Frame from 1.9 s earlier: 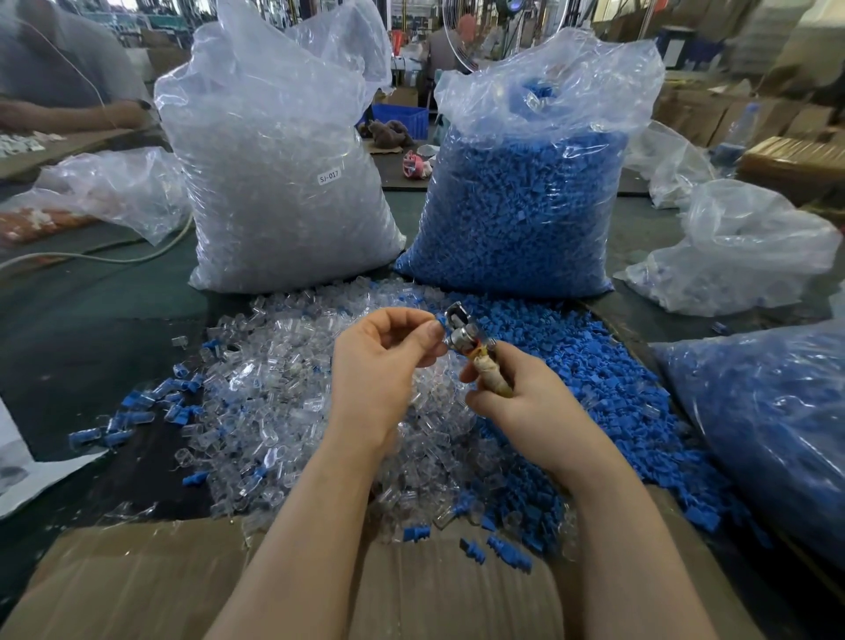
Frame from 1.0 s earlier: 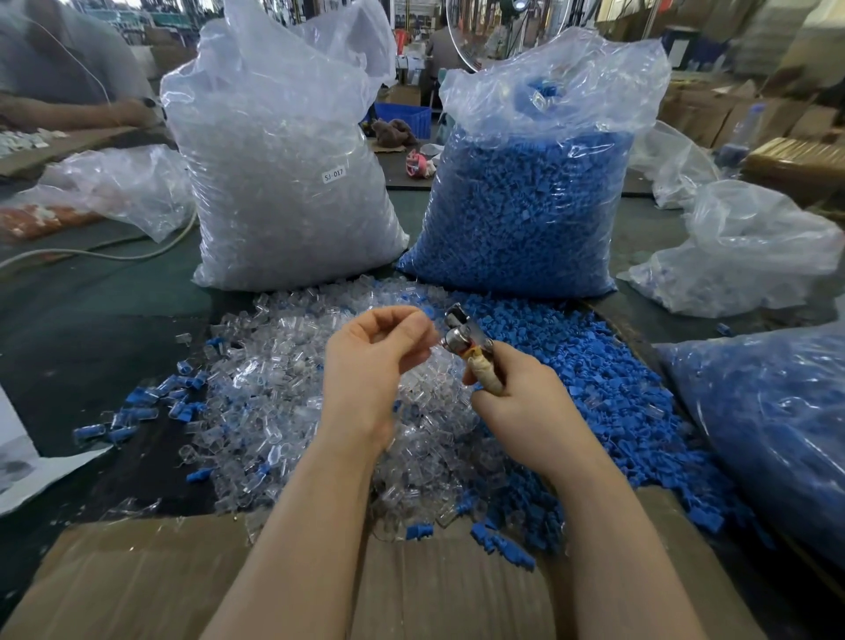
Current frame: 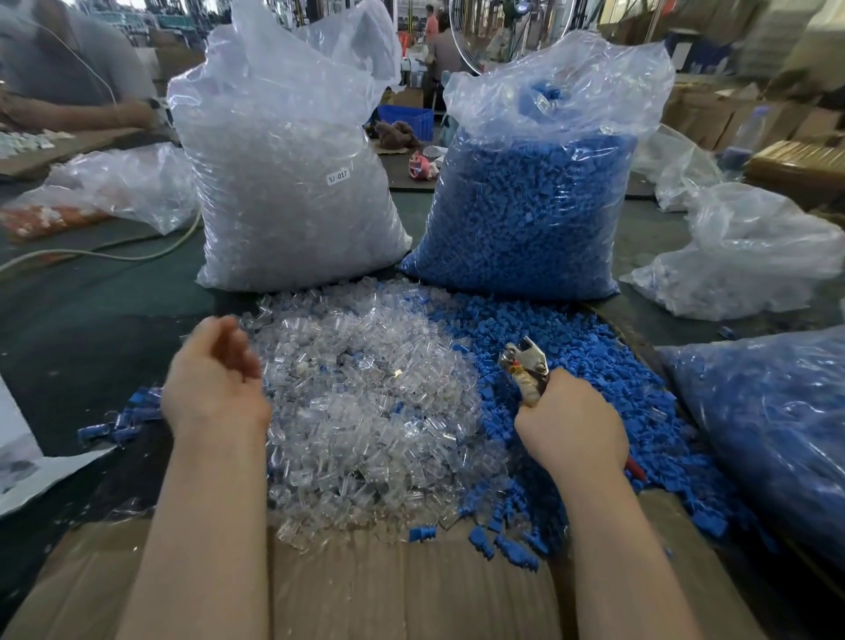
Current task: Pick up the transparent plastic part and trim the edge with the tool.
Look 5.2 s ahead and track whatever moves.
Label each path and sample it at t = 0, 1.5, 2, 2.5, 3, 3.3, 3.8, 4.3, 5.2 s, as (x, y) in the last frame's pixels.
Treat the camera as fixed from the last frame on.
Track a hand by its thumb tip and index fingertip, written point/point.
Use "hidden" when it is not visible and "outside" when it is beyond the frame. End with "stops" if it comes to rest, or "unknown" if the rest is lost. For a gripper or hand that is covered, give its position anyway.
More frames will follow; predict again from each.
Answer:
metal cutting pliers with taped handle: (526, 372) (497, 341) (494, 334) (515, 330) (523, 326) (523, 324) (518, 324) (523, 321) (530, 316)
small clear plastic part with blue insert: hidden hidden (463, 358) (457, 352) (462, 348) (470, 347) (451, 336) (461, 336) (489, 333)
left hand: (221, 320)/(222, 317) (461, 363)/(464, 363) (469, 363)/(466, 371) (463, 375)/(466, 341) (475, 369)/(470, 336) (476, 336)/(472, 340) (444, 321)/(451, 323) (463, 329)/(460, 334) (486, 340)/(485, 336)
right hand: (531, 398)/(548, 396) (471, 366)/(492, 368) (474, 366)/(476, 361) (482, 350)/(491, 359) (487, 345)/(492, 354) (487, 342)/(491, 354) (483, 346)/(485, 354) (487, 341)/(491, 349) (494, 333)/(501, 342)

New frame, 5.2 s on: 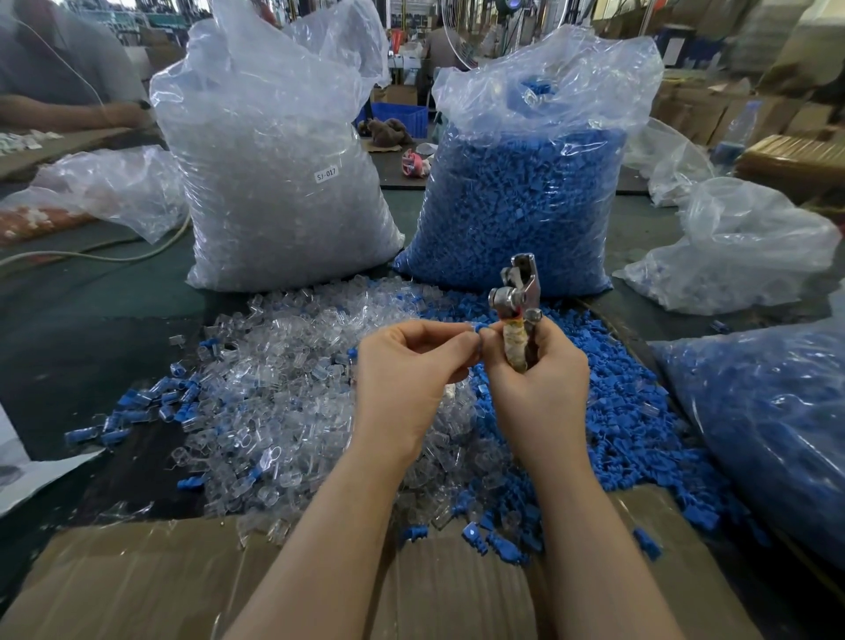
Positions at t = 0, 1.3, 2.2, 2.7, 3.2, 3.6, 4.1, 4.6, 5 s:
metal cutting pliers with taped handle: (518, 313) (482, 348) (478, 351) (515, 349) (517, 370) (509, 374) (513, 349) (512, 337) (512, 338)
small clear plastic part with blue insert: (477, 330) (449, 320) (450, 323) hidden hidden hidden hidden hidden hidden
left hand: (474, 337)/(473, 333) (445, 326)/(444, 325) (446, 329)/(445, 328) (210, 364)/(214, 343) (184, 350)/(181, 342) (424, 373)/(408, 343) (413, 359)/(411, 349) (400, 363)/(408, 366) (445, 379)/(433, 363)
right hand: (482, 330)/(490, 338) (466, 393)/(464, 376) (474, 393)/(465, 387) (517, 377)/(527, 383) (525, 393)/(536, 394) (515, 398)/(528, 392) (513, 371)/(530, 387) (488, 363)/(501, 365) (488, 357)/(502, 366)

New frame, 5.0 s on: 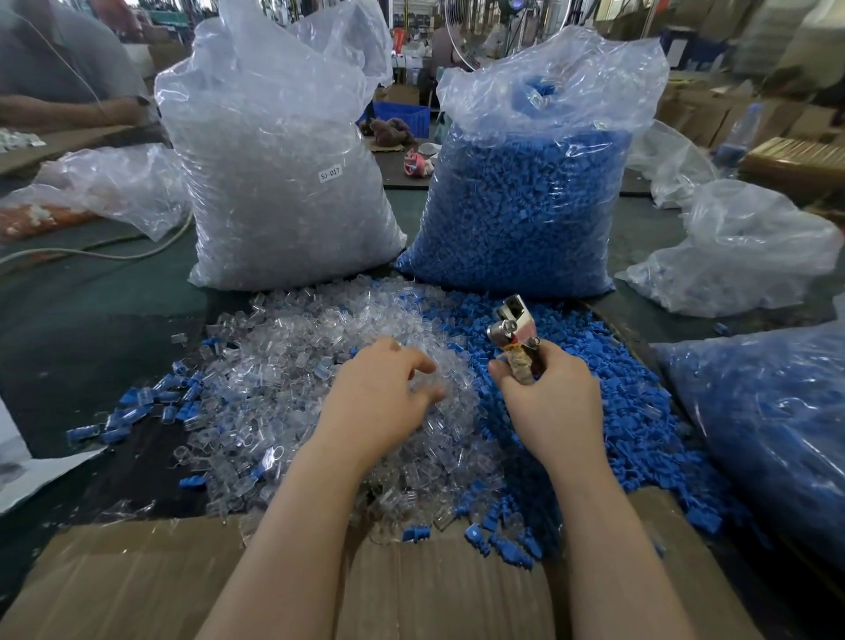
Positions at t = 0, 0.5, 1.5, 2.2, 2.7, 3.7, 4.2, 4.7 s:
metal cutting pliers with taped handle: (515, 339) (519, 330) (524, 318) (513, 319) (490, 347) (480, 353) (521, 362) (518, 375)
small clear plastic part with blue insert: hidden hidden (480, 333) (481, 336) (458, 320) (448, 321) hidden hidden
left hand: (448, 380)/(436, 364) (437, 363)/(436, 364) (480, 345)/(474, 338) (473, 336)/(474, 336) (450, 320)/(454, 322) (434, 327)/(439, 326) unknown
right hand: (491, 358)/(505, 368) (489, 351)/(499, 355) (486, 336)/(493, 342) (481, 342)/(491, 356) (471, 384)/(471, 374) (472, 389)/(475, 388) (524, 388)/(536, 393) (521, 398)/(538, 395)

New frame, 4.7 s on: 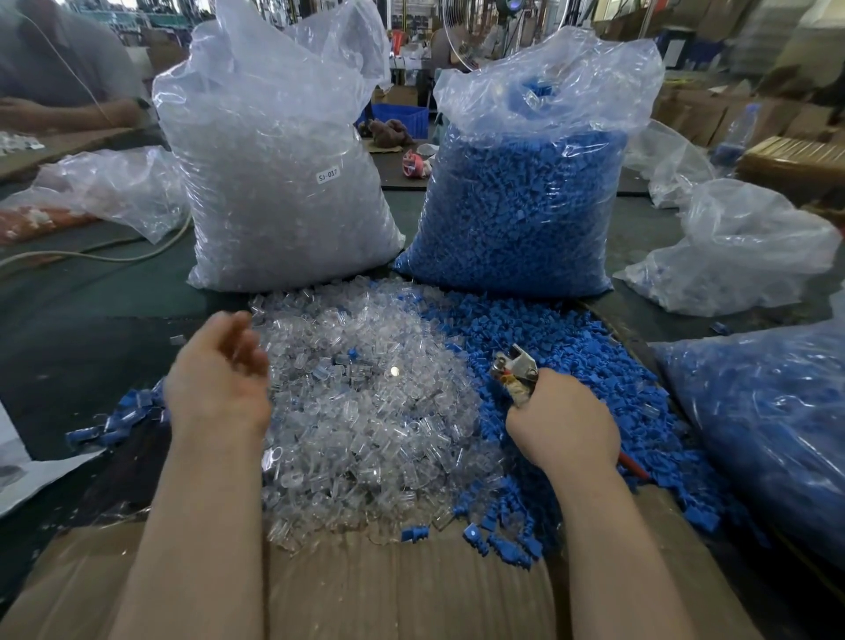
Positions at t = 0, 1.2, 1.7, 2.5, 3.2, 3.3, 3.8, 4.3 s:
metal cutting pliers with taped handle: (515, 375) (516, 336) (503, 333) (516, 324) (513, 324) (509, 331) (485, 350) (481, 356)
small clear plastic part with blue insert: hidden (433, 349) (458, 354) (475, 344) (465, 338) (459, 332) (458, 327) (452, 328)
left hand: (228, 316)/(231, 312) (433, 363)/(425, 348) (458, 356)/(459, 349) (476, 348)/(476, 343) (461, 338)/(461, 337) (453, 335)/(454, 333) (450, 334)/(454, 332) (443, 332)/(447, 328)
right hand: (519, 398)/(535, 394) (485, 356)/(510, 355) (473, 359)/(474, 345) (480, 350)/(484, 347) (479, 354)/(480, 350) (480, 363)/(478, 358) (467, 385)/(469, 374) (468, 392)/(474, 386)

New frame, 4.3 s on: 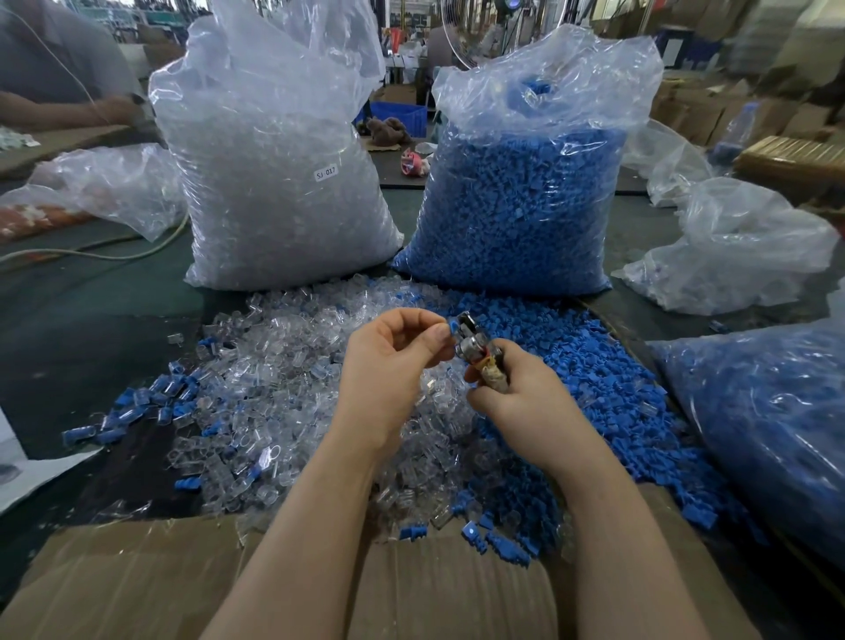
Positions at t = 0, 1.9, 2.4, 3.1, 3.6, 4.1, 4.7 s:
metal cutting pliers with taped handle: (481, 354) (488, 348) (467, 340) (522, 353) (507, 351) (530, 309) (530, 299)
left hand: (443, 329)/(446, 326) (206, 356)/(206, 345) (479, 338)/(461, 356) (445, 404)/(411, 346) (426, 372)/(414, 372) (433, 348)/(439, 315) (435, 344)/(440, 318)
right hand: (467, 389)/(474, 383) (484, 378)/(496, 379) (464, 384)/(479, 362) (542, 397)/(568, 384) (533, 392)/(541, 395) (499, 346)/(492, 350) (483, 335)/(477, 335)

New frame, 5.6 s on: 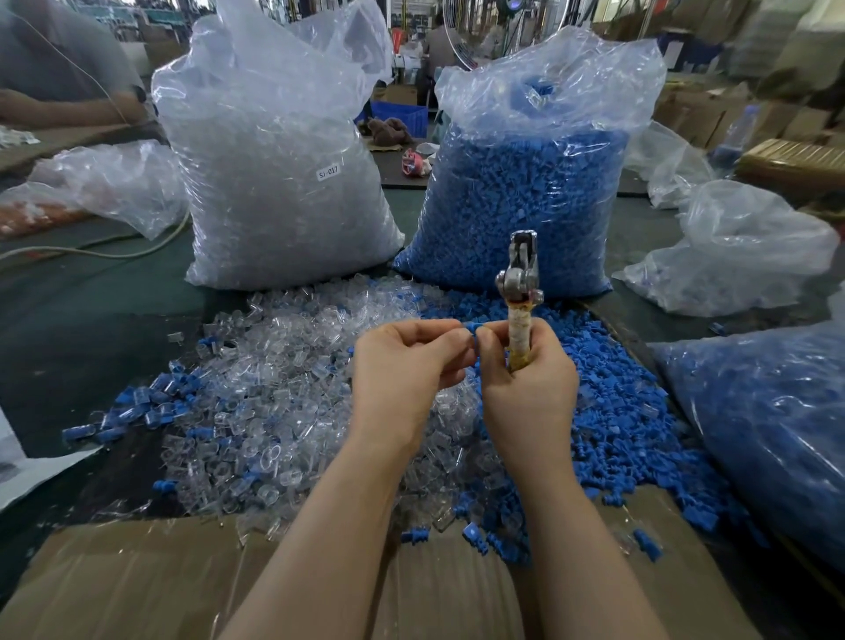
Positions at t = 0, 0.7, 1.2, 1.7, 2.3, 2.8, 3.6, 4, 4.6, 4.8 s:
metal cutting pliers with taped handle: (520, 297) (493, 307) (455, 340) (453, 345) (443, 341) (509, 351) (512, 366) (504, 368) (503, 356) (510, 340)
small clear plastic part with blue insert: (473, 334) (450, 326) (425, 318) (424, 321) (415, 316) hidden hidden hidden hidden hidden
left hand: (466, 334)/(464, 329) (443, 330)/(442, 325) (418, 319)/(418, 316) (418, 324)/(418, 320) (407, 319)/(407, 313) unknown
right hand: (483, 325)/(487, 342) (466, 351)/(465, 356) (448, 389)/(458, 385) (465, 397)/(466, 394) (456, 392)/(462, 390) (514, 386)/(532, 382) (524, 405)/(546, 396) (522, 401)/(533, 396) (515, 389)/(534, 394) (511, 372)/(528, 382)

